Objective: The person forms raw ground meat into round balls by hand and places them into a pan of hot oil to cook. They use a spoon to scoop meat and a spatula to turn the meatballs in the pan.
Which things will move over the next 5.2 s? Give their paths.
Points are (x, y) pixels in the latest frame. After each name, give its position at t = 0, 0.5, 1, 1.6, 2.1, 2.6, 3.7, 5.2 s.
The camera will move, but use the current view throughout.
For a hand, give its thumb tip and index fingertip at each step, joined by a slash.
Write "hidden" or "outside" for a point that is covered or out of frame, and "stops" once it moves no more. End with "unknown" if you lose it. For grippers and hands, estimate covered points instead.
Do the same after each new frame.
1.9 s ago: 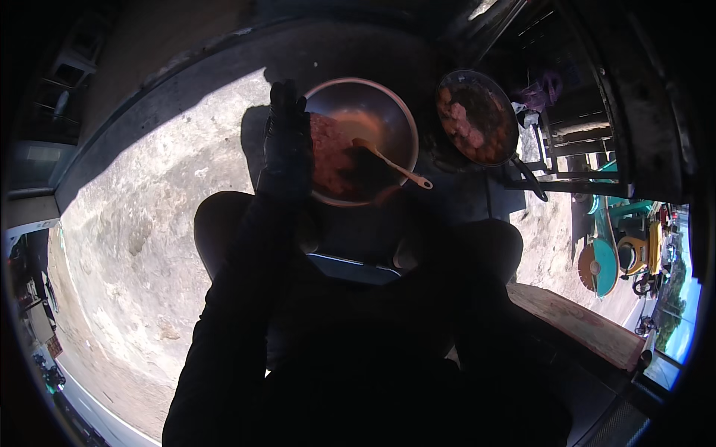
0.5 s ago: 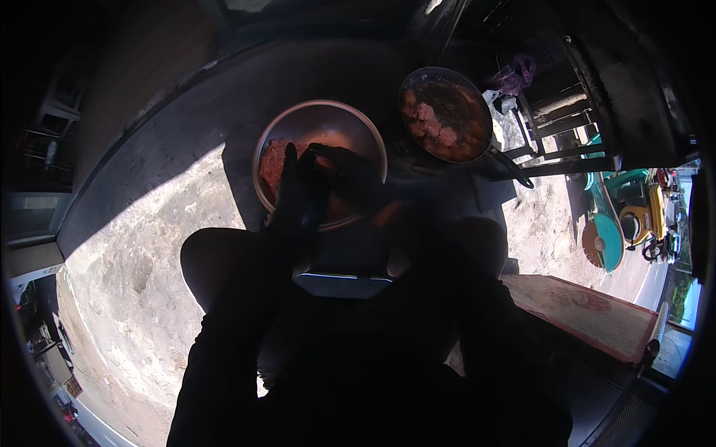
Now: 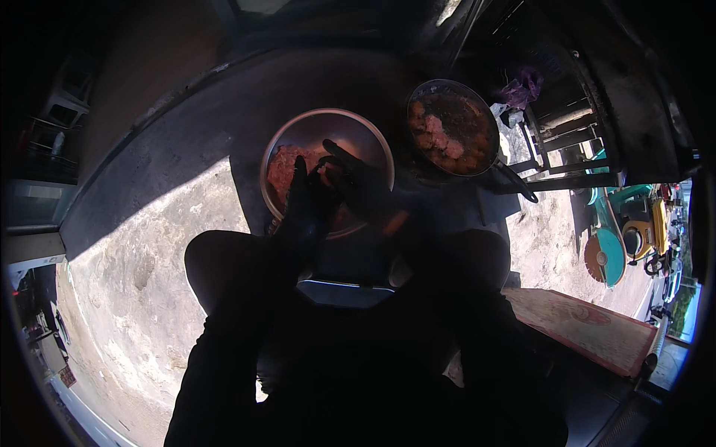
raw pink meatball: (327, 173) (337, 169) (339, 179) (339, 170) (336, 172) (444, 104) (430, 102) (430, 102)
left hand: (300, 157)/(337, 156) (328, 161)/(344, 154) (336, 169)/(349, 158) (317, 160)/(337, 150) (343, 169)/(340, 138) (315, 159)/(323, 145) (243, 150)/(243, 128) (290, 154)/(327, 161)
right hand: (329, 182)/(322, 158) (332, 184)/(330, 159) (344, 171)/(339, 160) (336, 169)/(341, 146) (360, 159)/(343, 154) (442, 101)/(441, 96) (304, 172)/(309, 158) (319, 191)/(313, 170)

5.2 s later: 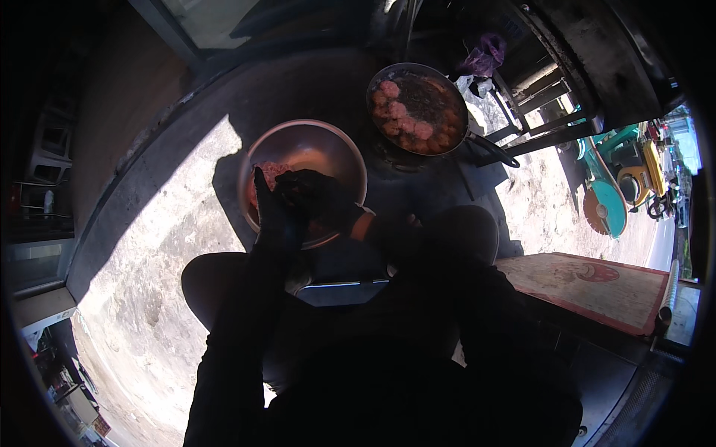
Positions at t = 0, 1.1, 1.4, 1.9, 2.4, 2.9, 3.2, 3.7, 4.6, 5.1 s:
raw pink meatball: (280, 179) (307, 171) (281, 194) (304, 188) (310, 184) (314, 185) (309, 186) (409, 85) (402, 81) (402, 81)
left hand: (258, 169)/(296, 168) (302, 179)/(303, 161) (277, 183)/(287, 170) (307, 185)/(311, 168) (318, 191)/(320, 168) (305, 175)/(299, 150) (318, 181)/(304, 147) (299, 175)/(299, 155) (196, 179)/(178, 161) (217, 168)/(220, 154)
right hand: (292, 199)/(282, 180) (302, 188)/(300, 152) (294, 206)/(297, 176) (307, 184)/(305, 170) (309, 193)/(309, 168) (325, 163)/(308, 164) (328, 169)/(312, 167) (403, 87)/(404, 82) (269, 183)/(269, 178) (273, 173)/(271, 170)

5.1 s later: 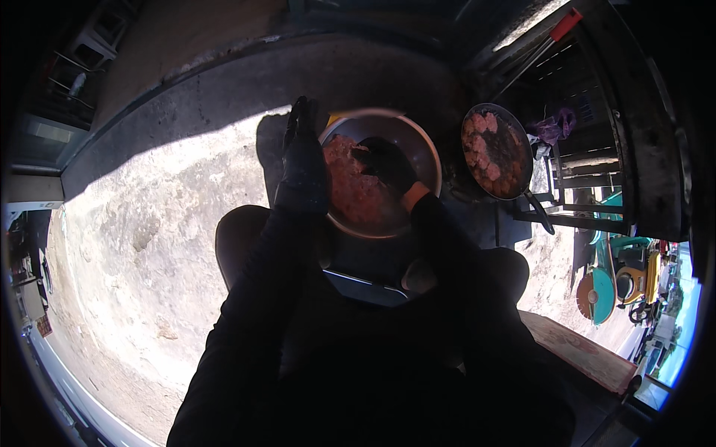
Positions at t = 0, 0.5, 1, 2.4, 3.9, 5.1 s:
raw pink meatball: (360, 151) (375, 158) (391, 167) (400, 175) (464, 143) (490, 139)
left hand: (315, 122)/(318, 110) (373, 149)/(393, 153) (368, 148)/(399, 159) (393, 170)/(404, 159) (382, 154)/(376, 127) (308, 121)/(301, 95)
right hand: (359, 153)/(355, 148) (389, 187)/(386, 167) (384, 178)/(384, 159) (400, 179)/(404, 158) (464, 146)/(461, 135) (343, 167)/(339, 160)

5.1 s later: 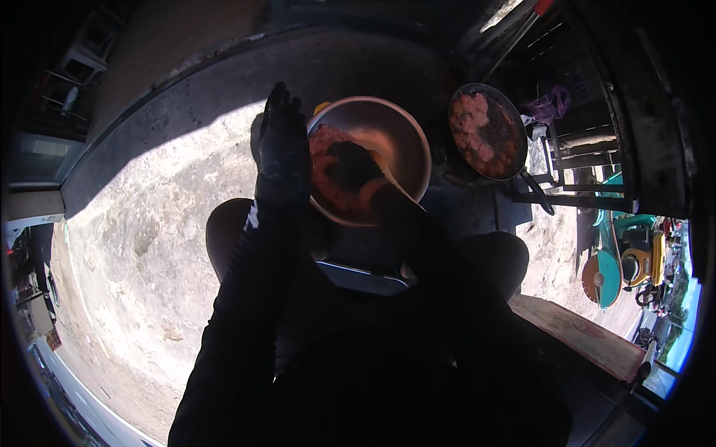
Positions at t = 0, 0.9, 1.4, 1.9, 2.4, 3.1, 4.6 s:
raw pink meatball: hidden (382, 162) (345, 153) (376, 159) (384, 147) (388, 157) hidden
left hand: (286, 111)/(279, 87) (374, 151)/(386, 152) (341, 139)/(351, 132) (342, 132)/(380, 140) (365, 142)/(383, 142) (379, 150)/(389, 146) (294, 104)/(320, 85)
right hand: (331, 156)/(327, 150) (386, 167)/(380, 146) (377, 163)/(374, 147) (374, 162)/(371, 137) (373, 161)/(383, 128) (379, 165)/(383, 150) (498, 122)/(500, 115)

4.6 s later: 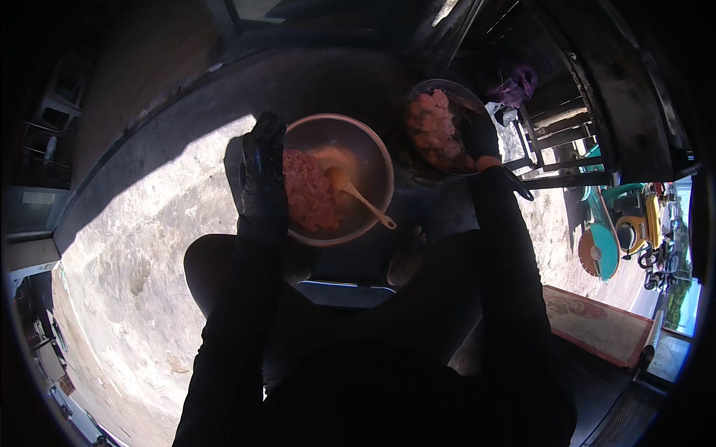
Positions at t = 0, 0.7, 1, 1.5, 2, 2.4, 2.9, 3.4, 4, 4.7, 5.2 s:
raw pink meatball: hidden hidden hidden hidden hidden hidden hidden (307, 159) (266, 152) hidden hidden
light orange serving spoon: (360, 198) (360, 198) (360, 198) (360, 198) (360, 198) (360, 198) (360, 198) (360, 198) (360, 198) (368, 164) hidden
left hand: (240, 141)/(265, 115) (197, 151)/(196, 131) (191, 147)/(204, 123) (196, 147)/(198, 126) (195, 146)/(199, 125) (194, 146)/(195, 128) (189, 146)/(196, 125) (280, 146)/(302, 139) (250, 138)/(264, 133) (273, 134)/(281, 130) (294, 132)/(308, 133)
right hand: (460, 116)/(462, 108) (279, 177)/(282, 166) (294, 175)/(288, 172) (295, 157)/(285, 158) (344, 89)/(344, 78) (356, 91)/(356, 75) (279, 166)/(280, 161) (311, 163)/(308, 149) (335, 209)/(333, 201) (349, 197)/(352, 192) (323, 161)/(322, 149)

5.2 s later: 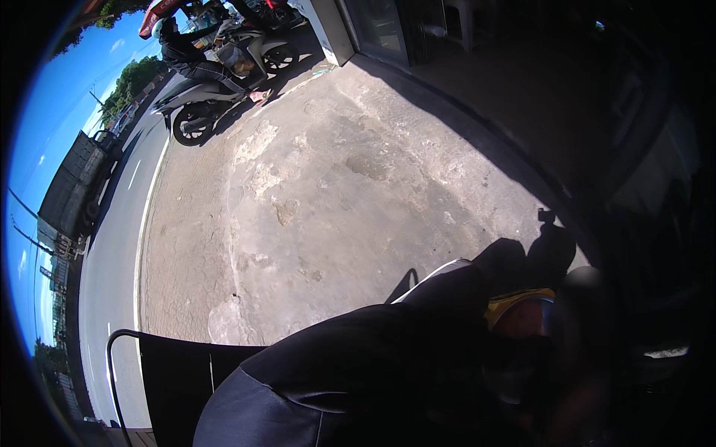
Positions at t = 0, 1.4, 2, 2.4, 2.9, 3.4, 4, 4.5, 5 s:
raw pink meatball: hidden hidden (533, 393) (537, 395) (538, 396) (537, 395) (561, 424) hidden hidden
left hand: (562, 329)/(561, 340) (546, 378)/(549, 383) (539, 387)/(544, 388) (543, 384)/(548, 388) (540, 393)/(549, 397) (543, 383)/(560, 364) (545, 374)/(562, 361) (554, 365)/(567, 355) (556, 322)/(568, 300)
right hand: (540, 359)/(547, 351) (530, 386)/(546, 375) (533, 392)/(546, 384) (527, 396)/(548, 385) (543, 396)/(555, 388) (540, 403)/(554, 390) (554, 428)/(565, 419) outside (495, 375)/(509, 371)

